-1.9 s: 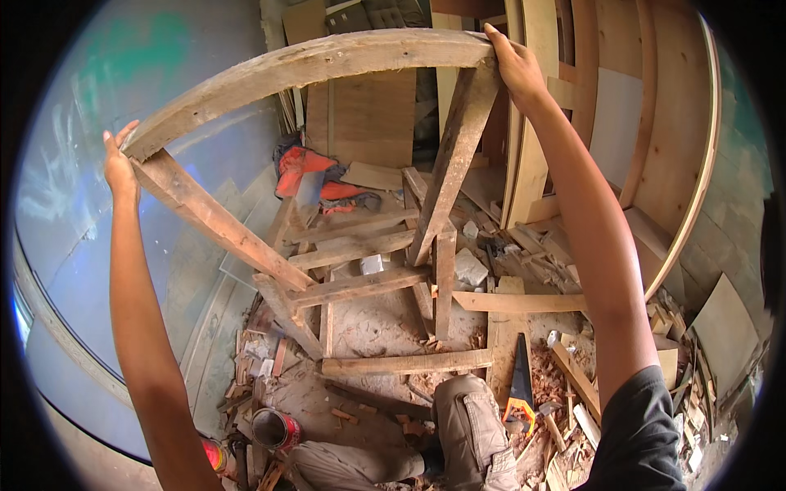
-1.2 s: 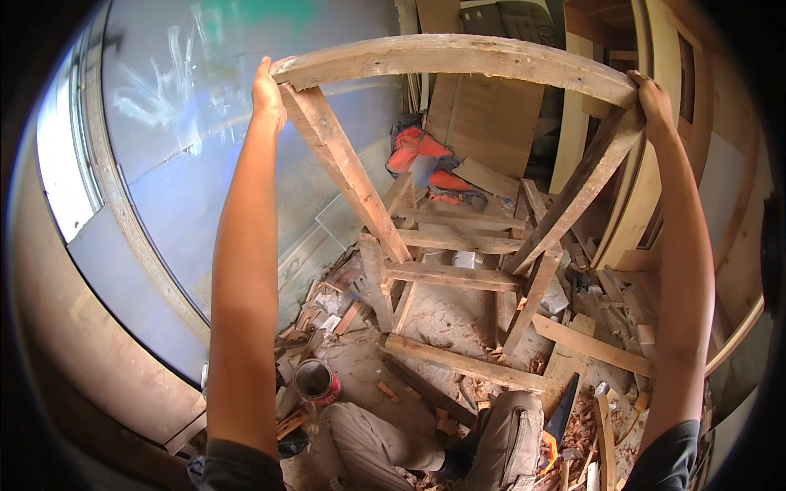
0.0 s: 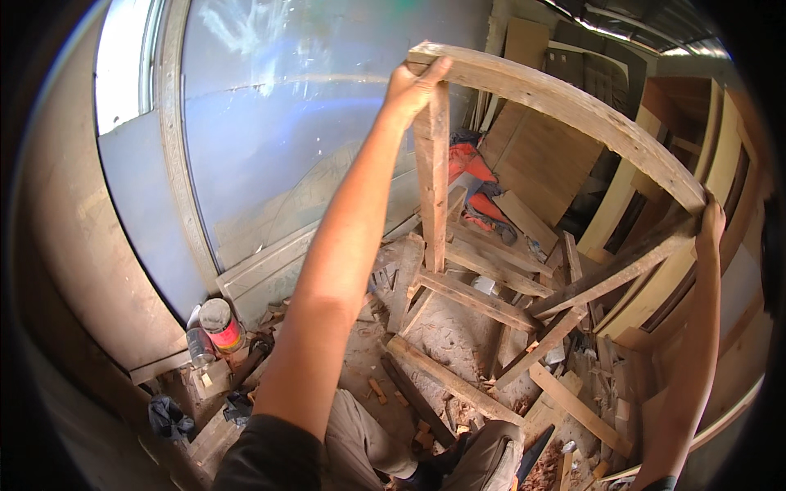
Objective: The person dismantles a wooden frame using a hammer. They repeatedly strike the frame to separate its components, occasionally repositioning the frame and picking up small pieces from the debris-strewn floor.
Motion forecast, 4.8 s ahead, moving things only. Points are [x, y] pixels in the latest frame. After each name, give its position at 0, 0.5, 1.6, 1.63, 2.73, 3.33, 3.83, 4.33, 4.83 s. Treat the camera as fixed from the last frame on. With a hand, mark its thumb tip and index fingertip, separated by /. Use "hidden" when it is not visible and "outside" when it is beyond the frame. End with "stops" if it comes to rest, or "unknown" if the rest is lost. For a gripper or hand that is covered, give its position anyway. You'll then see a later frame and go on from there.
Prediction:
long wooden top beam: [577, 108] [578, 110] [590, 109] [587, 109] [582, 114] [582, 112] [594, 126] [596, 120] [594, 118]
left hand: [454, 60]/[431, 53] [411, 40]/[420, 50] [418, 34]/[428, 40] [417, 34]/[427, 41] [391, 25]/[434, 41] [398, 29]/[428, 37] [384, 30]/[411, 34] [379, 32]/[410, 32] [385, 31]/[413, 33]
right hand: [708, 188]/[703, 184] [707, 191]/[701, 185] [721, 206]/[712, 186] [720, 204]/[710, 185] [711, 196]/[702, 185] [717, 204]/[706, 189] [735, 215]/[700, 180] [716, 179]/[688, 180] [718, 185]/[687, 174]

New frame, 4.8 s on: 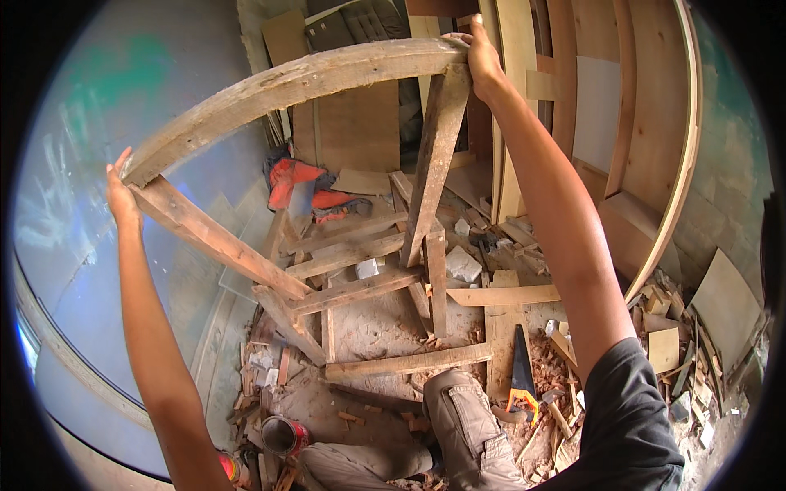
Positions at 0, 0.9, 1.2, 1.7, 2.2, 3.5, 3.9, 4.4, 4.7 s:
left hand: [109, 167]/[129, 146] [107, 174]/[127, 149] [114, 165]/[138, 146] [117, 161]/[143, 144] [132, 143]/[145, 145] [107, 170]/[130, 149] [107, 170]/[130, 150] [109, 164]/[134, 145] [109, 164]/[134, 145]
right hand: [478, 18]/[439, 38] [474, 30]/[454, 43] [477, 38]/[460, 39] [473, 33]/[458, 31] [467, 27]/[458, 36] [474, 10]/[443, 36] [470, 8]/[444, 36] [485, 21]/[465, 27] [473, 26]/[458, 36]

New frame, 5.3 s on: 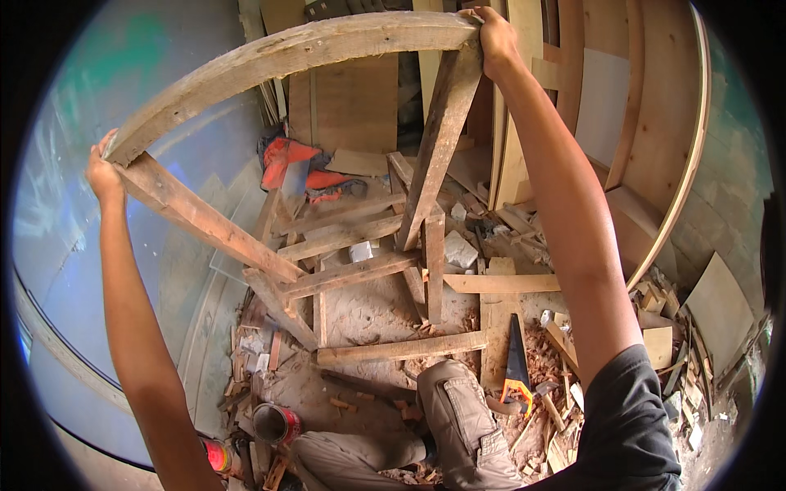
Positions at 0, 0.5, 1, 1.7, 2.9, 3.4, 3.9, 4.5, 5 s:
black plastic bag: outside outside outside outside outside outside [283, 484] [382, 436] [390, 449]
left hand: [96, 148]/[117, 127] [100, 146]/[122, 132] [121, 203]/[113, 199] [293, 423]/[290, 411] outside outside outside [369, 426]/[347, 433] [382, 420]/[376, 416]
right hand: [481, 8]/[462, 15] outside/[452, 17] [505, 38]/[490, 45] [413, 355]/[410, 365] [328, 452]/[335, 457] outside/[266, 485] [300, 471]/[290, 471] [412, 459]/[398, 458] [415, 469]/[415, 463]

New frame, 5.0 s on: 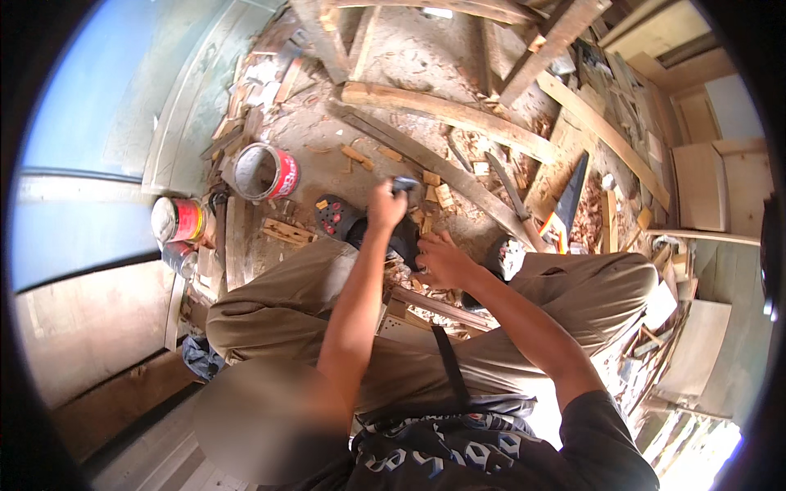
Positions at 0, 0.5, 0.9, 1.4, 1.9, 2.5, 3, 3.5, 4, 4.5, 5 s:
black plastic bag: [399, 233] [381, 236] [384, 224] [313, 195] [269, 262] [260, 272] [260, 272] [260, 272] hidden hidden hidden
black plastic bag: hidden hidden hidden hidden hidden [348, 328] [372, 296] [413, 264] [456, 254] [430, 260] [448, 250]
left hand: [403, 192]/[397, 184] [374, 206]/[370, 197] [357, 207]/[352, 196] [265, 202]/[252, 189] [242, 259]/[238, 258] [239, 311]/[240, 310] [309, 285]/[301, 276] [377, 262]/[372, 248] [430, 240]/[425, 218] [417, 255]/[416, 238] [434, 237]/[429, 225]
right hand: [421, 273]/[423, 263] [392, 223]/[398, 222] [389, 227]/[395, 208] [328, 198]/[331, 184] [284, 246]/[294, 247] [346, 327]/[341, 316] [398, 263]/[393, 259] [449, 236]/[451, 231] [494, 243]/[501, 235] [438, 275]/[449, 257] [446, 240]/[448, 239]

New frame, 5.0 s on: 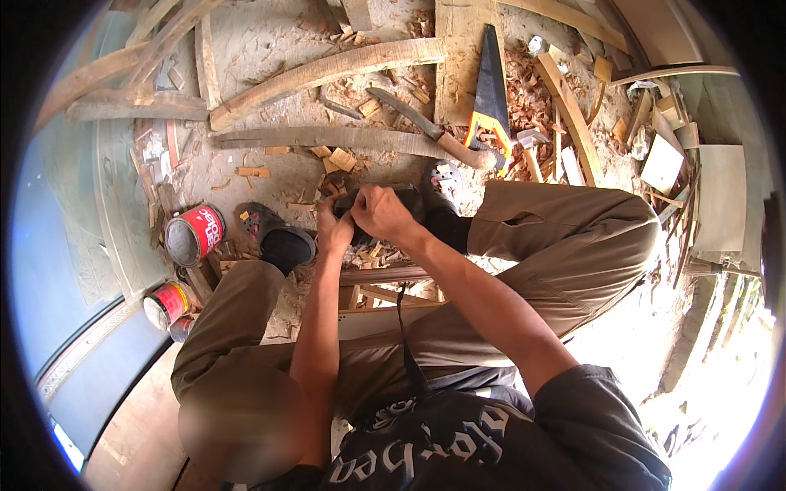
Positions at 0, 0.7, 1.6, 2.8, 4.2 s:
black plastic bag: [375, 211] [405, 199] [378, 203] [365, 205] [365, 205]
left hand: [351, 208]/[343, 197] [380, 212]/[378, 201] [354, 225]/[347, 205] [321, 171]/[326, 159] [312, 37]/[314, 24]
right hand: [362, 206]/[366, 202] [386, 210]/[384, 199] [394, 206]/[393, 203] [338, 161]/[341, 182] [516, 152]/[527, 148]

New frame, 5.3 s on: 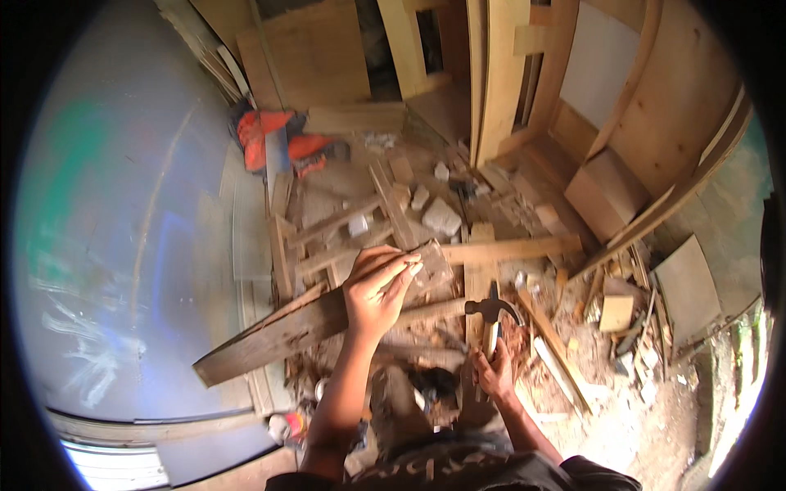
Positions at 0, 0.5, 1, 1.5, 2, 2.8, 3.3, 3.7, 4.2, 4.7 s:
claw hammer: [493, 325] [505, 336] [480, 325] [485, 304] [488, 313] [478, 296] [496, 300] [509, 326] [502, 339] [518, 340]
small metal nails: [413, 261] [425, 269] [439, 263] [436, 259] [439, 259] [437, 256] hidden hidden hidden hidden
left hand: [413, 265]/[414, 256] [423, 278]/[426, 266] [435, 272]/[436, 262] [435, 268]/[435, 259] [430, 270]/[438, 259] [432, 267]/[431, 257] [435, 267]/[430, 248] [400, 243]/[392, 278] [398, 255]/[390, 283] [399, 254]/[391, 286]
right hand: [476, 347]/[483, 345] [494, 371]/[505, 355] [479, 363]/[488, 329] [472, 344]/[486, 306] [477, 348]/[484, 312] [478, 332]/[480, 319] [479, 333]/[485, 316] [493, 366]/[499, 331] [482, 376]/[490, 348] [493, 376]/[490, 367]

